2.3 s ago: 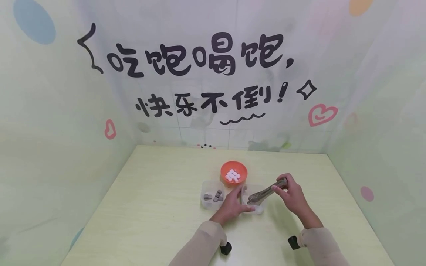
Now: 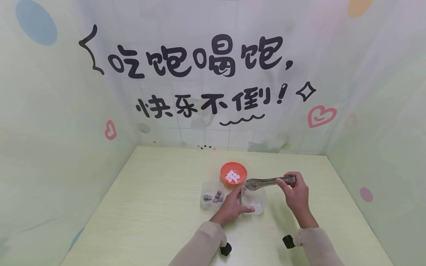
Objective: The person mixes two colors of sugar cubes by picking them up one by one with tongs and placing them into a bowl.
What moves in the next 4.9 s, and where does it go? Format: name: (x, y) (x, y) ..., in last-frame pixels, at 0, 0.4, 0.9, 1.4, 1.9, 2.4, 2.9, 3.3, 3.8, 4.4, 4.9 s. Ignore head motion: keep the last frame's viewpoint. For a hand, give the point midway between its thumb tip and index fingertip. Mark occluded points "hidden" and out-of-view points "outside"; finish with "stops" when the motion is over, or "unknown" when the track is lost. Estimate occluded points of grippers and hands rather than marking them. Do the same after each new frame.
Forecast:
metal tongs: (269, 182) (266, 174) (264, 167) (261, 164) (261, 166) (262, 168) (262, 172) (260, 176) (257, 179) (255, 183) (249, 185)
left hand: (245, 195) (245, 196) (244, 196) (244, 196) (245, 195) (244, 195) (241, 193) (238, 196) (236, 207) (231, 214) (219, 218)
right hand: (275, 178) (273, 170) (270, 164) (267, 161) (267, 163) (265, 166) (266, 172) (263, 176) (261, 179) (258, 183) (253, 185)

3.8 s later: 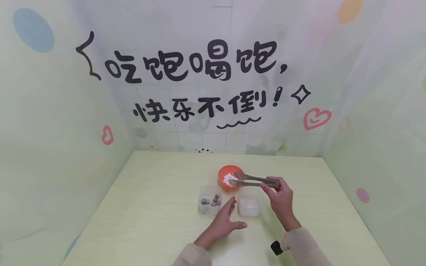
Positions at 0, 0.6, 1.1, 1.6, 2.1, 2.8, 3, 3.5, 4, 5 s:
metal tongs: (254, 181) (252, 184) (245, 187) (238, 192) (230, 193) (224, 195) (223, 195) stops
left hand: (234, 209) (229, 216) (217, 220) (202, 217) (195, 212) (194, 200) (196, 199) (198, 195) stops
right hand: (258, 181) (255, 184) (250, 186) (241, 191) (234, 190) (224, 192) (223, 193) (219, 194) stops

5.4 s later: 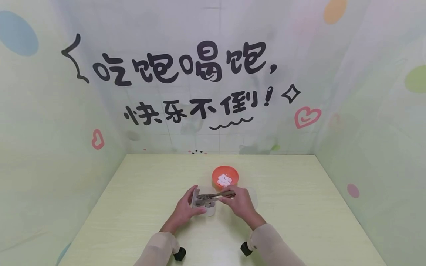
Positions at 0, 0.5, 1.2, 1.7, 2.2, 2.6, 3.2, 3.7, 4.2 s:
metal tongs: (216, 196) (219, 191) (227, 184) (234, 181) (237, 181) (232, 183) (219, 193) (216, 197) (214, 197)
right hand: (214, 196) (218, 192) (227, 185) (233, 183) (236, 182) (231, 184) (219, 193) (215, 196) (212, 198)

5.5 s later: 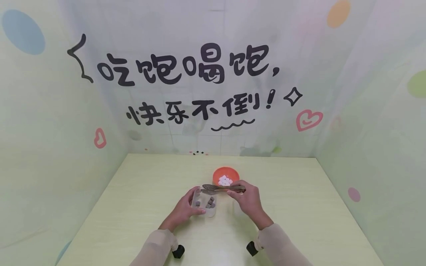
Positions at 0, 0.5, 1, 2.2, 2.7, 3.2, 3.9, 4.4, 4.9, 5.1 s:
metal tongs: (223, 188) (231, 182) (237, 179) (229, 187) (222, 191) (218, 195) (215, 198) (214, 199) (215, 197) (217, 196)
brown sugar cube: hidden (213, 179) (219, 175) hidden (223, 183) stops
right hand: (223, 189) (231, 183) (237, 181) (229, 188) (222, 192) (218, 195) (213, 198) (211, 200) (213, 198) (216, 196)

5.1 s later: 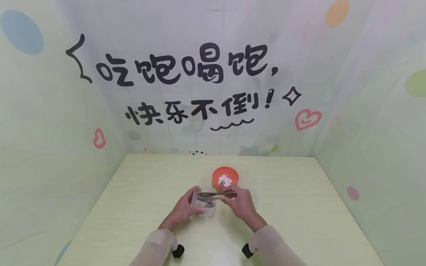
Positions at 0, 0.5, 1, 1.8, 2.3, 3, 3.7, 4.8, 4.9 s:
metal tongs: (216, 195) (221, 192) (226, 188) (235, 184) (239, 181) (231, 184) (219, 196) (215, 198) (215, 198)
brown sugar cube: hidden hidden (208, 187) (219, 179) (221, 185) stops
right hand: (215, 196) (221, 193) (226, 189) (235, 185) (238, 183) (231, 186) (219, 196) (213, 199) (213, 198)

